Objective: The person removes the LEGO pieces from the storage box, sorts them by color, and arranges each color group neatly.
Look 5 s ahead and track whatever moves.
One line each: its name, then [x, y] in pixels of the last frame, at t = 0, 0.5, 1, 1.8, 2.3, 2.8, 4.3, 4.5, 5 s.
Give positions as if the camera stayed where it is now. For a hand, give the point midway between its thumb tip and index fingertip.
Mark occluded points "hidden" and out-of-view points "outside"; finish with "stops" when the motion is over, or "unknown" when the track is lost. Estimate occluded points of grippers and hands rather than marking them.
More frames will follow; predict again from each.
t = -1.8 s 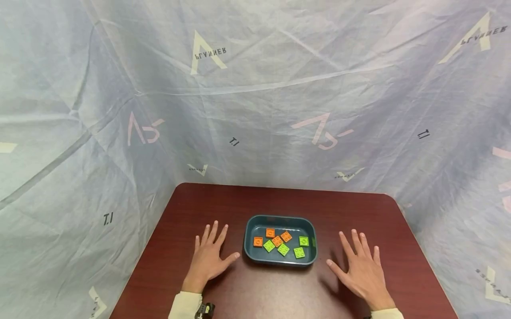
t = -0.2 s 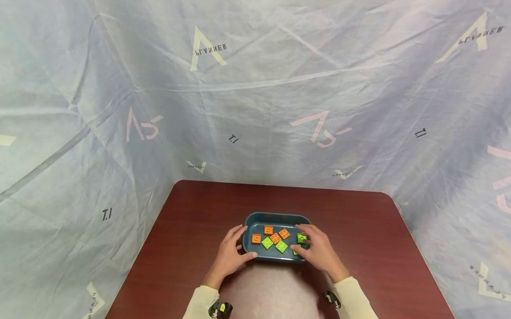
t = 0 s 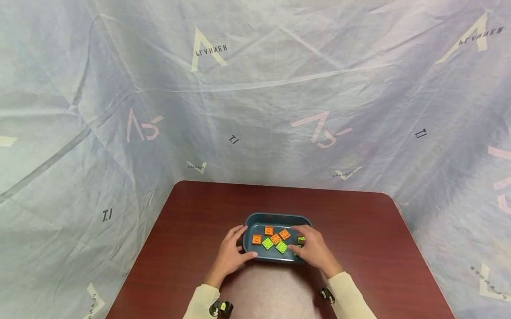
green square LEGO piece: [281, 247] [281, 247] [280, 246] [282, 245] [282, 244] [275, 248] [253, 276] stops
right hand: [290, 238] [281, 243] [279, 246] [281, 245] [280, 245] [273, 249] [251, 279] stops

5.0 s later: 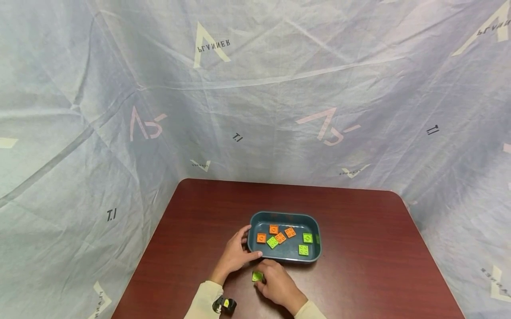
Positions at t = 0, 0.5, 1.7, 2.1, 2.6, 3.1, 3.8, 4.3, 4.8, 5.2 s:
orange square LEGO piece: [291, 232] [291, 232] hidden [289, 232] [289, 233] [289, 232] [289, 230] [287, 231] [283, 236] [277, 247]
right hand: [254, 279] [255, 272] [277, 237] [285, 232] [288, 233] [288, 233] [289, 231] [287, 231] [283, 237] [277, 248]

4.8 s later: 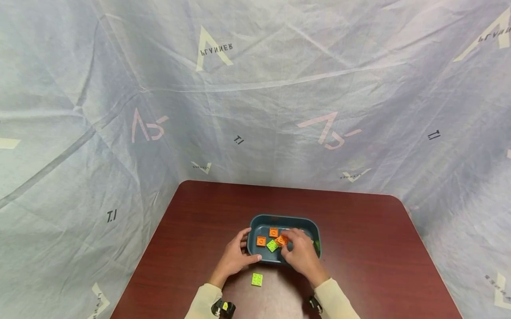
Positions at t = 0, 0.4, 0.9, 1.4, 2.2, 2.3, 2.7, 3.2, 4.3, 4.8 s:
orange square LEGO piece: [283, 239] [277, 250] [267, 269] [259, 288] [255, 301] stops
right hand: [283, 241] [276, 251] [265, 271] [257, 291] [252, 307] [252, 307] [252, 308] [253, 307] [264, 268] [275, 248]

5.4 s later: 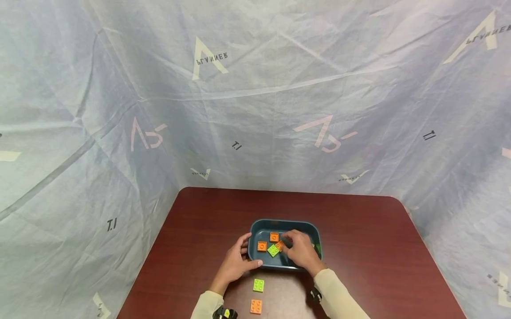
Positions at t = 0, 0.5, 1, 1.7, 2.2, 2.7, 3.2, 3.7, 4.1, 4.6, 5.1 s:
orange square LEGO piece: [280, 245] [280, 245] [280, 246] [282, 244] [284, 242] [282, 242] [279, 251] [277, 265] [274, 285] [271, 298] [270, 307]
right hand: [281, 243] [280, 246] [280, 248] [280, 246] [281, 244] [280, 243] [276, 252] [275, 267] [271, 286] [269, 304] [267, 312]

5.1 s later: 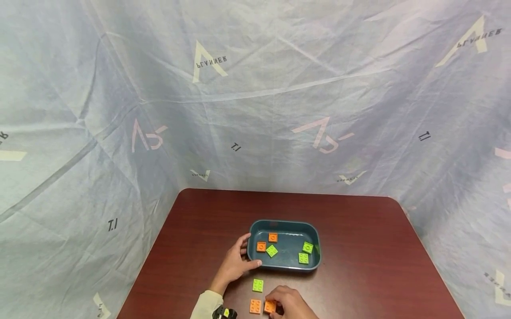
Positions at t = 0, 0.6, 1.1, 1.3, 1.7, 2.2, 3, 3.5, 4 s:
right hand: [267, 311] [267, 313] [267, 312] [267, 312] [267, 312] [267, 297] [270, 269] [270, 255] [269, 250]

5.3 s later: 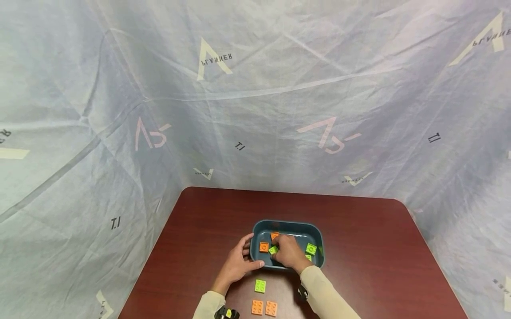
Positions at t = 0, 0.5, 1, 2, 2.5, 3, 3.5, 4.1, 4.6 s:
green square LEGO piece: [273, 251] [274, 250] [275, 247] [278, 243] [276, 249] [274, 265] [275, 277] [273, 283] [275, 286]
right hand: [272, 252] [273, 252] [274, 249] [276, 244] [274, 252] [271, 267] [273, 279] [272, 285] [274, 289]

